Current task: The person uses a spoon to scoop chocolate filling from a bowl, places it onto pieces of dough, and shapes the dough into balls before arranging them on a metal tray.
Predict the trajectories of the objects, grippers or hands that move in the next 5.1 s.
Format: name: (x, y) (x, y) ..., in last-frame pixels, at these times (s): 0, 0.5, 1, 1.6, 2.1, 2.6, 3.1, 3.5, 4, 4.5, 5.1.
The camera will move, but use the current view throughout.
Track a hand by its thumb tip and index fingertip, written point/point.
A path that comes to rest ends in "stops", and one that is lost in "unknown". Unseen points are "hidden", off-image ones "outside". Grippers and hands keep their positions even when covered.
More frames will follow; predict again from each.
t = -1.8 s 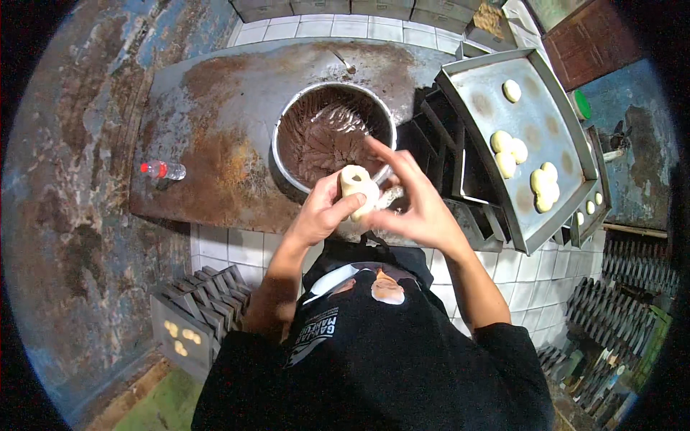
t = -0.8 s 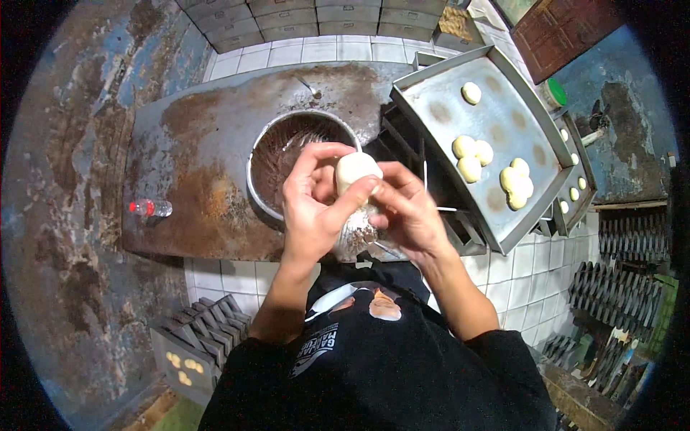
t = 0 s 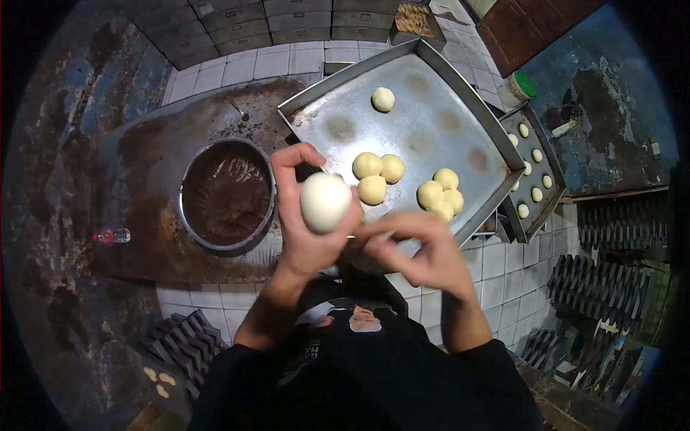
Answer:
pale dough ball: (326, 201) (429, 135) (425, 135) stops
pale dough ball: (391, 168) (391, 168) (391, 168) (380, 186) (246, 205) (249, 239) (199, 260) (191, 265) (193, 259) (202, 240) (223, 252)
metal spoon: hidden hidden hidden hidden hidden hidden (286, 261) (239, 216) (258, 227) (220, 241) (272, 262)
left hand: (366, 202)/(327, 158) (392, 168)/(375, 116) (379, 200)/(372, 162) (356, 171)/(370, 169) (197, 187)/(242, 194) (262, 248)/(254, 226) (207, 262)/(202, 253) (195, 264)/(188, 256) (199, 263)/(194, 254) (210, 243)/(204, 234) (232, 270)/(236, 250)
right hand: (378, 239)/(374, 214) (426, 147)/(423, 127) (405, 162)/(393, 138) (385, 210)/(375, 186) (246, 180)/(253, 185) (236, 214)/(244, 213) (296, 260)/(289, 250) (252, 217)/(244, 215) (267, 218)/(264, 217) (247, 257)/(221, 244) (215, 278)/(205, 233)

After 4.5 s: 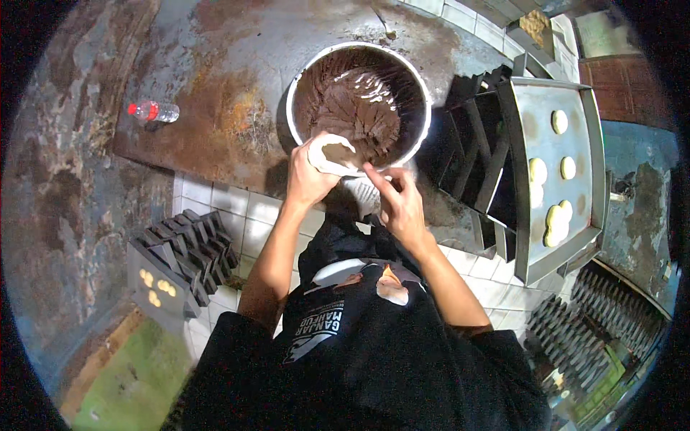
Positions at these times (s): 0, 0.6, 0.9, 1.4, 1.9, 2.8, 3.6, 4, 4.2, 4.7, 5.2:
pale dough ball: (333, 155) (395, 193) (404, 191) (410, 204) (428, 181) (567, 237) (577, 241) (567, 187) (544, 127) (533, 124) (533, 124)
metal spoon: (361, 166) (391, 206) (403, 222) stops
left hand: (348, 164)/(342, 150) (388, 214)/(396, 190) (405, 210)/(407, 185) (397, 181)/(410, 167) (432, 188)/(430, 163) (584, 262)/(593, 226) (576, 243)/(595, 221) (562, 194)/(568, 153) (546, 169)/(551, 109) (547, 243)/(547, 224) (534, 221)/(531, 209)
right hand: (384, 197)/(368, 173) (383, 224)/(397, 164) (411, 204)/(415, 176) (418, 208)/(425, 178) (440, 190)/(448, 162) (550, 237)/(564, 199) (584, 276)/(591, 256) (569, 201)/(575, 177) (539, 139)/(543, 116) (536, 134)/(525, 103) (546, 190)/(538, 178)

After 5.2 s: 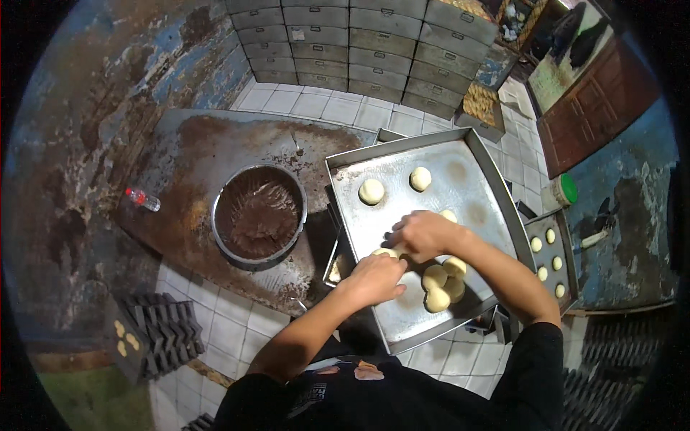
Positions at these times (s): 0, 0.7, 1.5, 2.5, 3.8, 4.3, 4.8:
pale dough ball: (398, 248) (334, 243) (241, 219) (236, 275) (213, 258) (216, 250) (239, 269)
metal spoon: (303, 307) (303, 307) (303, 307) hidden (203, 248) (250, 281) hidden
left hand: (401, 287)/(395, 275) (306, 201)/(322, 229) (203, 196)/(221, 213) (239, 282)/(235, 256) (215, 260)/(211, 250) (221, 256)/(222, 251) (233, 283)/(239, 271)
right hand: (410, 252)/(399, 242) (318, 259)/(331, 236) (225, 197)/(228, 207) (307, 305)/(313, 305) (229, 260)/(220, 253) (269, 292)/(264, 278) (219, 283)/(228, 249)

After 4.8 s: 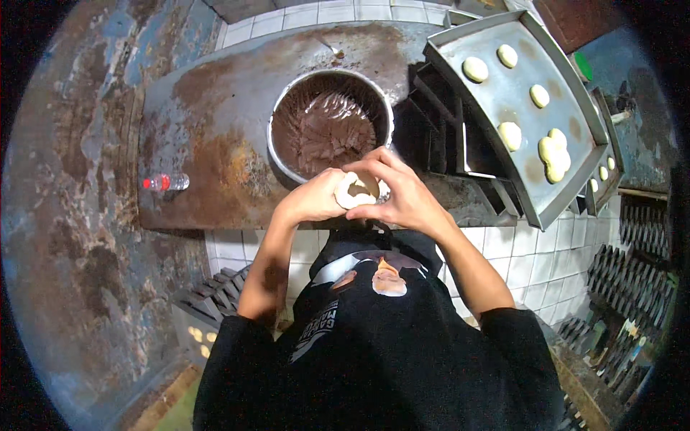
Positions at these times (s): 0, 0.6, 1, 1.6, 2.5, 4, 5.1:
pale dough ball: (359, 191) (366, 178) (364, 143) (543, 197) (563, 90) stops
pale dough ball: (510, 136) (510, 136) (510, 136) (510, 136) (510, 136) (460, 128) (361, 206)
left hand: (360, 209)/(360, 193) (356, 159)/(370, 145) (386, 136)/(369, 112) (577, 212)/(573, 144) (532, 118)/(522, 77) (438, 88)/(456, 120) (369, 207)/(361, 188)
right hand: (355, 215)/(352, 168) (356, 193)/(356, 144) (390, 154)/(385, 134) (538, 186)/(532, 153) (561, 94)/(561, 81) (471, 142)/(471, 120) (411, 215)/(413, 209)

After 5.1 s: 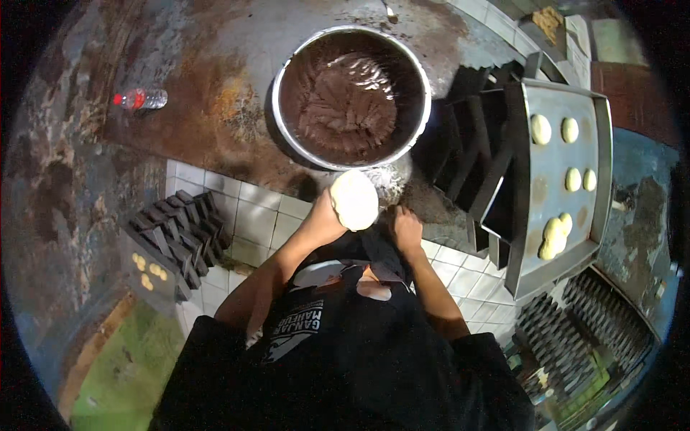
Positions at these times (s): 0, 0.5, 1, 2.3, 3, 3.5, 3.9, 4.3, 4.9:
pale dough ball: (355, 200) (279, 172) (271, 183) (348, 182) (373, 198) (425, 187) (516, 254) (549, 305) (560, 205)
metal spoon: hidden (370, 141) (364, 146) (404, 208) (412, 230) (424, 266) stops
left hand: (368, 214)/(365, 188) (290, 177)/(286, 163) (286, 190)/(279, 174) (356, 200)/(359, 181) (381, 216)/(392, 201) (422, 195)/(424, 159) (546, 296)/(563, 265) (558, 330)/(595, 291) (547, 219)/(568, 185)
right hand: (396, 214)/(399, 208) (382, 146)/(381, 143) (385, 144)/(373, 141) (402, 213)/(411, 199) (377, 238)/(391, 185) (443, 190)/(435, 171) (513, 250)/(528, 207) (545, 289)/(552, 249) (555, 216)/(561, 192)

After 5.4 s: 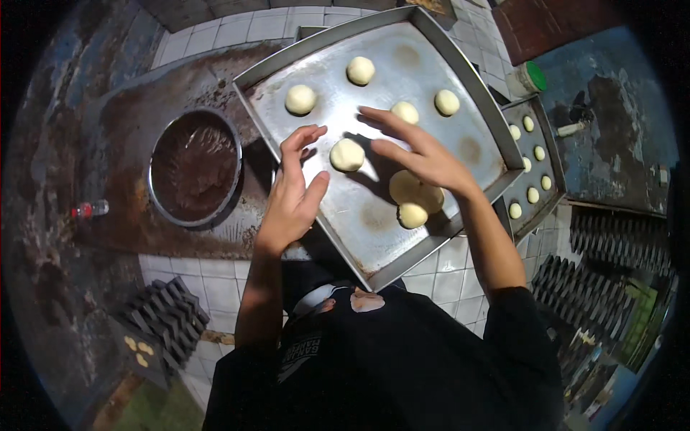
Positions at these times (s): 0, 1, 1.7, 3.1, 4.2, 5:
pale dough ball: (413, 214) (355, 218) (159, 223) (170, 237) (166, 219) (188, 230)
metal spoon: (182, 271) (182, 271) (182, 271) (226, 176) (160, 218) hidden
left hand: (325, 173)/(313, 129) (340, 173)/(379, 205) (130, 207)/(147, 215) (170, 240)/(165, 232) (170, 222)/(161, 210) (194, 246)/(194, 226)
right hand: (377, 155)/(368, 126) (355, 249)/(357, 222) (146, 192)/(154, 202) (240, 177)/(235, 171) (183, 233)/(159, 221) (181, 259)/(169, 206)

